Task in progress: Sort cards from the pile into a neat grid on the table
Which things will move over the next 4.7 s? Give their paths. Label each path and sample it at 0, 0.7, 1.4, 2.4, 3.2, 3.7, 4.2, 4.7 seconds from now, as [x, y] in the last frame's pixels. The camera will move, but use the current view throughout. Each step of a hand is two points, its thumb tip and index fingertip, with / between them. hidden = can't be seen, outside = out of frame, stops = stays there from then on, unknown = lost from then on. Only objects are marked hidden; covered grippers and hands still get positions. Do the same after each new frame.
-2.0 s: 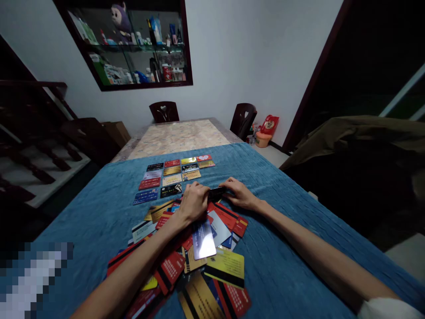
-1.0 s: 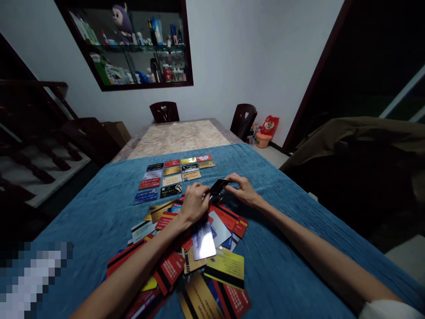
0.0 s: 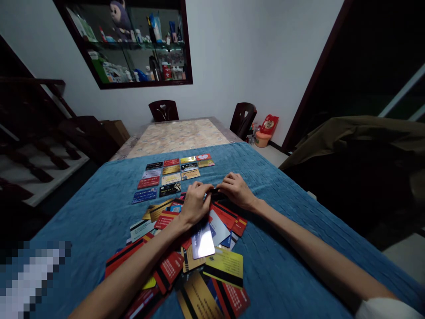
black card with ring emblem: [215, 189] [213, 190] [213, 187] [211, 178] [210, 170] stops
left hand: [209, 193]/[214, 189] [204, 191]/[210, 187] [204, 192]/[208, 184] [205, 187]/[205, 177] [204, 177]/[203, 174] [203, 175]/[202, 173] [203, 174]/[205, 173] [202, 177]/[205, 176]
right hand: [217, 190]/[215, 189] [219, 195]/[214, 183] [221, 192]/[216, 180] [218, 184]/[215, 175] [215, 174]/[212, 169] stops

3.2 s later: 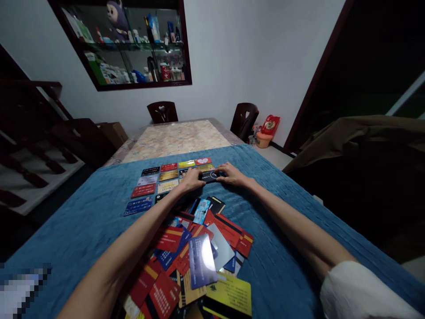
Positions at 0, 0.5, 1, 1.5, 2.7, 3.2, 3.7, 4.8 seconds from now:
left hand: [204, 183]/[202, 180] [203, 181]/[202, 179] [203, 180]/[205, 179] [202, 183]/[205, 182] [159, 233]/[165, 232] [156, 253]/[166, 243] [159, 251]/[165, 244] [154, 236]/[163, 242]
right hand: [216, 180]/[213, 174] [215, 179]/[212, 173] [214, 179]/[213, 174] [214, 179]/[213, 174] [173, 242]/[173, 225] [168, 267]/[175, 236] [170, 271]/[173, 239] [184, 230]/[176, 231]

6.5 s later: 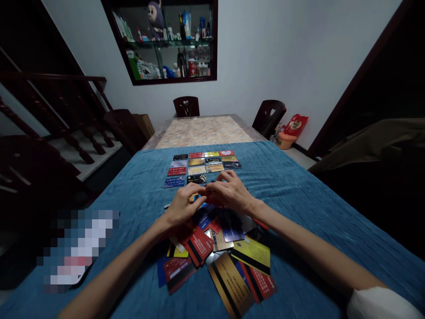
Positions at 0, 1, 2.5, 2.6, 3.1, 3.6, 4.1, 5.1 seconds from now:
red card with gold lettering: [208, 194] [202, 197] [205, 188] [206, 188] [205, 186] [199, 169] [195, 156] [195, 154]
left hand: [205, 198]/[208, 196] [193, 198]/[194, 199] [195, 194]/[198, 184] [194, 195]/[198, 183] [194, 194]/[198, 183] [190, 177]/[194, 167] [188, 162]/[191, 156] [190, 158]/[191, 156]
right hand: [208, 193]/[206, 191] [210, 199]/[204, 191] [211, 193]/[208, 181] [212, 193]/[209, 181] [214, 193]/[208, 179] [209, 175]/[203, 164] [207, 159]/[201, 154] [203, 155]/[199, 154]

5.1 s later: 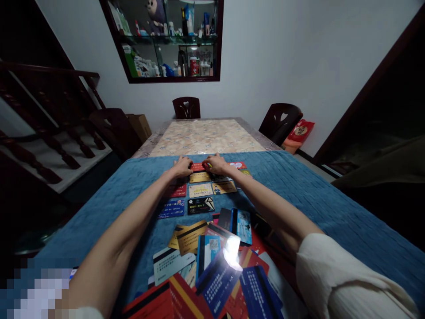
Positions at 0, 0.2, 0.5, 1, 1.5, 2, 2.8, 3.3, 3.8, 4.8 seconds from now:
blue card with white lettering: [218, 283] [218, 283] [218, 283] [218, 283] [218, 283] [218, 283] [218, 283] [218, 283] [218, 283] [225, 268]
left hand: [191, 171]/[193, 167] [192, 171]/[193, 167] [191, 172]/[194, 169] [190, 172]/[194, 171] [187, 173]/[195, 169] [195, 189]/[199, 184] [207, 237]/[215, 232] [211, 251]/[217, 252] [226, 299]/[228, 259] [215, 288]/[210, 291]
right hand: [207, 168]/[203, 166] [208, 169]/[203, 166] [208, 170]/[203, 167] [209, 171]/[204, 168] [212, 169]/[205, 165] [217, 185]/[209, 183] [226, 290]/[210, 268] [229, 287]/[216, 262] [232, 282]/[222, 256] [238, 277]/[225, 263]

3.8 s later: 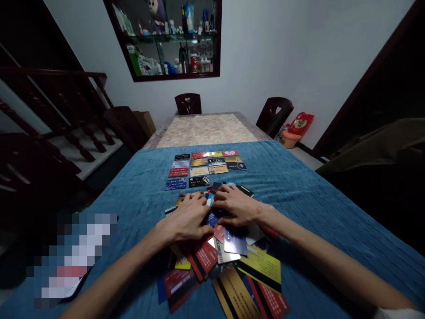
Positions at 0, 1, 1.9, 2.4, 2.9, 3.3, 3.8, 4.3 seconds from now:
blue card with white lettering: [212, 218] [214, 214] [211, 203] [210, 199] [215, 194] [215, 196] [211, 195] [207, 193]
left hand: [213, 231]/[217, 211] [206, 222]/[203, 225] [199, 206]/[202, 213] [198, 205]/[209, 205] [204, 200]/[210, 199] [211, 200]/[215, 195] [203, 197]/[208, 194] [199, 194]/[202, 190]
right hand: [218, 224]/[213, 210] [222, 220]/[215, 213] [221, 203]/[222, 204] [222, 196]/[221, 196] [221, 186]/[215, 184] [216, 194]/[210, 191] [213, 202]/[208, 190] [216, 198]/[212, 186]

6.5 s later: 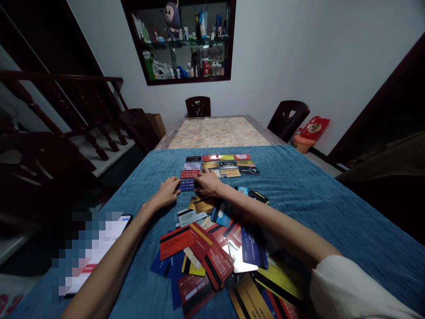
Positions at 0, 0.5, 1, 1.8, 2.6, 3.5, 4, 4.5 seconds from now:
gold card with black stripe: [204, 204] [204, 204] [204, 204] [204, 204] [203, 204] [201, 204] [203, 198] [204, 193]
left hand: [179, 191]/[183, 184] [179, 190]/[184, 185] [180, 190]/[183, 187] [184, 190]/[187, 187] [202, 212]/[199, 210] [191, 207]/[192, 213] [192, 198]/[191, 207] [194, 197]/[199, 200]
right hand: [195, 191]/[197, 184] [195, 191]/[197, 185] [195, 192]/[196, 184] [203, 191]/[202, 184] [207, 209]/[209, 203] [209, 205]/[203, 202] [213, 200]/[210, 201] [210, 195]/[207, 193]

